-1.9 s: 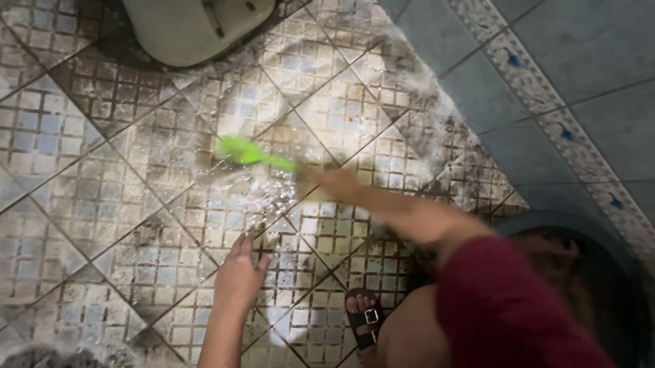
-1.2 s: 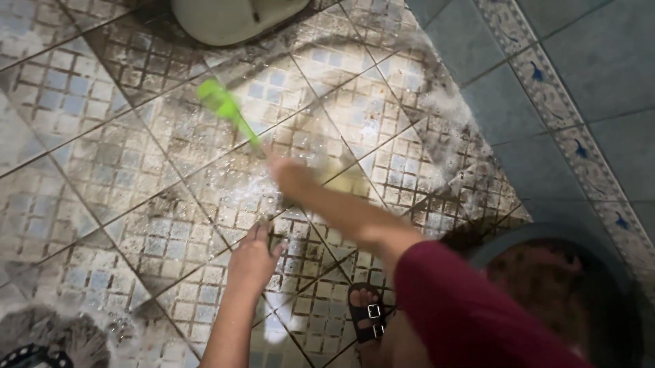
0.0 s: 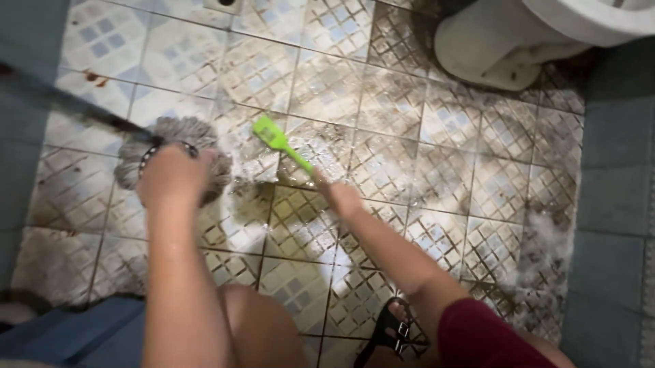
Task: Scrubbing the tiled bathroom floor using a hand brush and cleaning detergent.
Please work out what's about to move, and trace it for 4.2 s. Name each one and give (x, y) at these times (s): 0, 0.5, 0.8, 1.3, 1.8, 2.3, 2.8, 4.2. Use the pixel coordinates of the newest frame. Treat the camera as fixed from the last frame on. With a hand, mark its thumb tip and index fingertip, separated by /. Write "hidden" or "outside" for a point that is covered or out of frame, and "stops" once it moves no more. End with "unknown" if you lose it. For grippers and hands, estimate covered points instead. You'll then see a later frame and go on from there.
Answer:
green long-handled scrub brush: (292, 154) (274, 184) (294, 128) (241, 143) (255, 172) (289, 169) (326, 104) outside
left hand: (215, 151)/(186, 159) (212, 141)/(189, 151) (203, 155)/(182, 162) (187, 173)/(165, 177) (152, 146)/(129, 150) (196, 155)/(171, 157) (246, 174)/(231, 174) unknown
right hand: (325, 190)/(317, 170) (312, 222)/(305, 201) (311, 162)/(309, 144) (287, 169)/(278, 157) (299, 199)/(291, 180) (332, 199)/(317, 179) (353, 137)/(355, 116) unknown

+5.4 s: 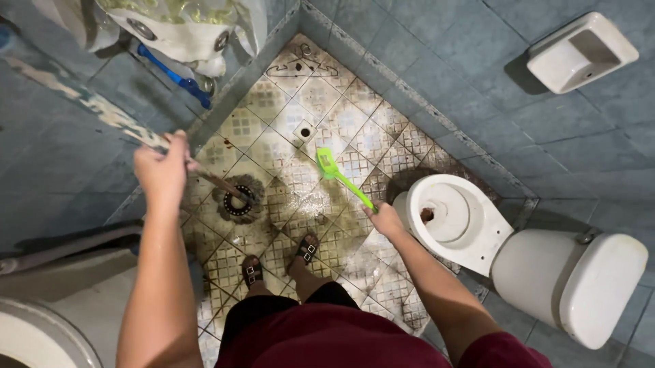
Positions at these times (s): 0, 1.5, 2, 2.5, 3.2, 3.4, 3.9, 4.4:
green long-handled scrub brush: (347, 183) (379, 198) (394, 172) (396, 101) (396, 123) (380, 124) (294, 181) (202, 239)
round-headed spin mop: (238, 198) (294, 137) (326, 77) (320, 69) (316, 82) stops
left hand: (180, 132)/(185, 148) outside outside outside (328, 68)/(320, 81) (285, 141)/(285, 134) (242, 276)/(240, 264) (244, 309)/(244, 305)
right hand: (363, 207)/(371, 202) (392, 225)/(396, 223) (405, 197)/(409, 196) (406, 124)/(409, 125) (409, 142)/(411, 146) (399, 145)/(403, 148) (320, 187)/(325, 181) (231, 229)/(238, 221)

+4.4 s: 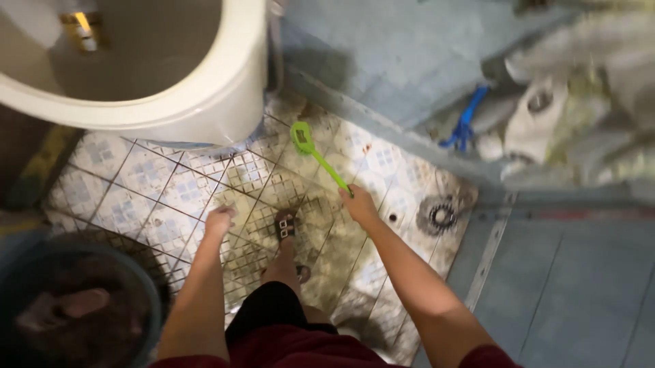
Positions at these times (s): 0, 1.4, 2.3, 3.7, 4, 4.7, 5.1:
green long-handled scrub brush: (322, 163) (278, 221) (249, 234) (281, 273) (249, 231) (278, 259) (279, 247)
left hand: (232, 209)/(234, 207) (295, 272)/(293, 267) (298, 272)/(293, 276) (277, 293)/(271, 301) stops
right hand: (341, 189)/(344, 192) (303, 217)/(307, 210) (266, 224)/(268, 217) (289, 260)/(287, 256) (278, 220)/(274, 220) (292, 238)/(289, 233) (297, 227)/(296, 222)

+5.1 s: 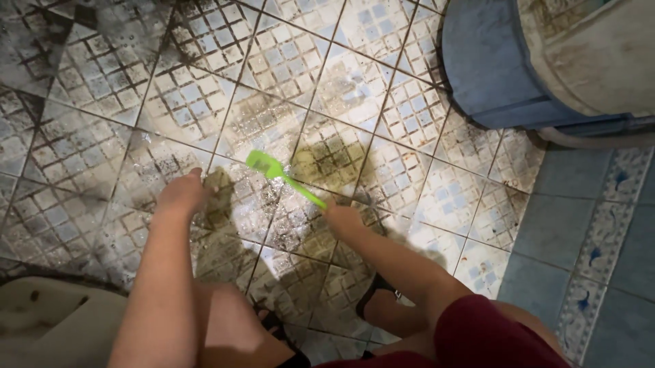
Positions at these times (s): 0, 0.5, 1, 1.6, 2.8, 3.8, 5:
green long-handled scrub brush: (291, 182) (303, 203) (305, 181) (252, 122) (185, 191) (201, 157) (219, 34)
left hand: (216, 190)/(198, 178) (230, 189)/(217, 168) (242, 183)/(232, 163) (252, 185)/(238, 169) (232, 171)/(233, 172) (244, 132)/(237, 121) (164, 152)/(147, 150)
right hand: (332, 207)/(339, 204) (335, 234)/(348, 229) (326, 228)/(331, 228) (271, 161)/(271, 162) (247, 181)/(251, 169) (254, 147)/(268, 141) (251, 53)/(264, 56)

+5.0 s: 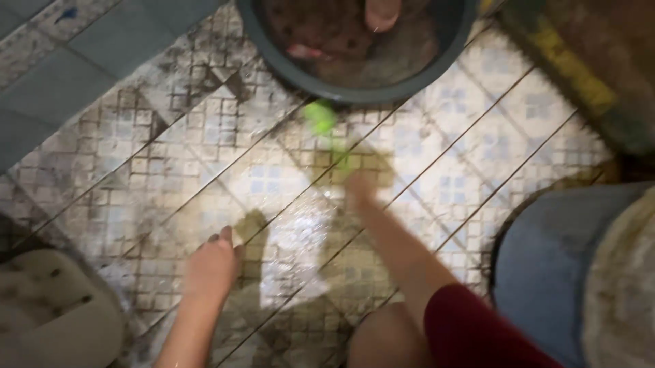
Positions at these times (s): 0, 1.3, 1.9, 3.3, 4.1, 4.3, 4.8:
green long-handled scrub brush: (333, 143) (289, 188) (314, 171) (368, 148) (272, 129) (279, 130) (320, 135)
left hand: (241, 248)/(228, 236) (252, 230)/(244, 226) (257, 232)/(249, 231) (259, 229)/(251, 220) (245, 233)/(237, 222) (241, 237)/(233, 224) (243, 237)/(233, 227)
right hand: (350, 170)/(359, 175) (324, 220)/(322, 216) (337, 204)/(346, 203) (363, 182)/(366, 181) (294, 168)/(294, 157) (294, 171)/(295, 164) (327, 191)/(327, 178)

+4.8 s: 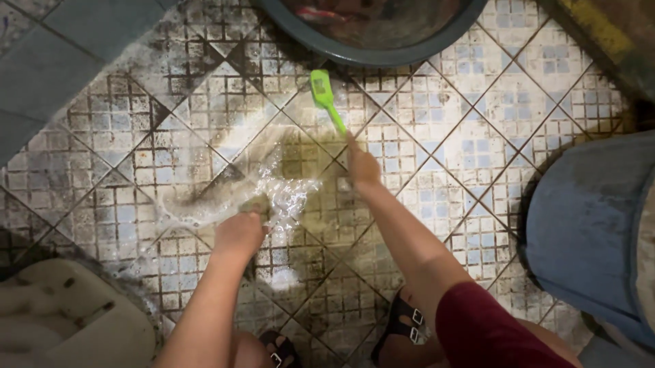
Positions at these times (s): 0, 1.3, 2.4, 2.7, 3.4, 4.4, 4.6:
green long-handled scrub brush: (333, 110) (386, 159) (397, 189) (433, 194) (383, 180) (417, 101) (368, 115)
left hand: (268, 229)/(254, 219) (367, 217)/(363, 215) (363, 223)/(353, 213) (366, 219)/(356, 212) (366, 218)/(358, 203) (297, 234)/(288, 204) (302, 226)/(294, 202)
right hand: (345, 171)/(344, 157) (395, 194)/(389, 199) (423, 221)/(414, 237) (425, 239)/(427, 239) (404, 225)/(400, 206) (410, 141)/(417, 132) (377, 160)/(378, 146)

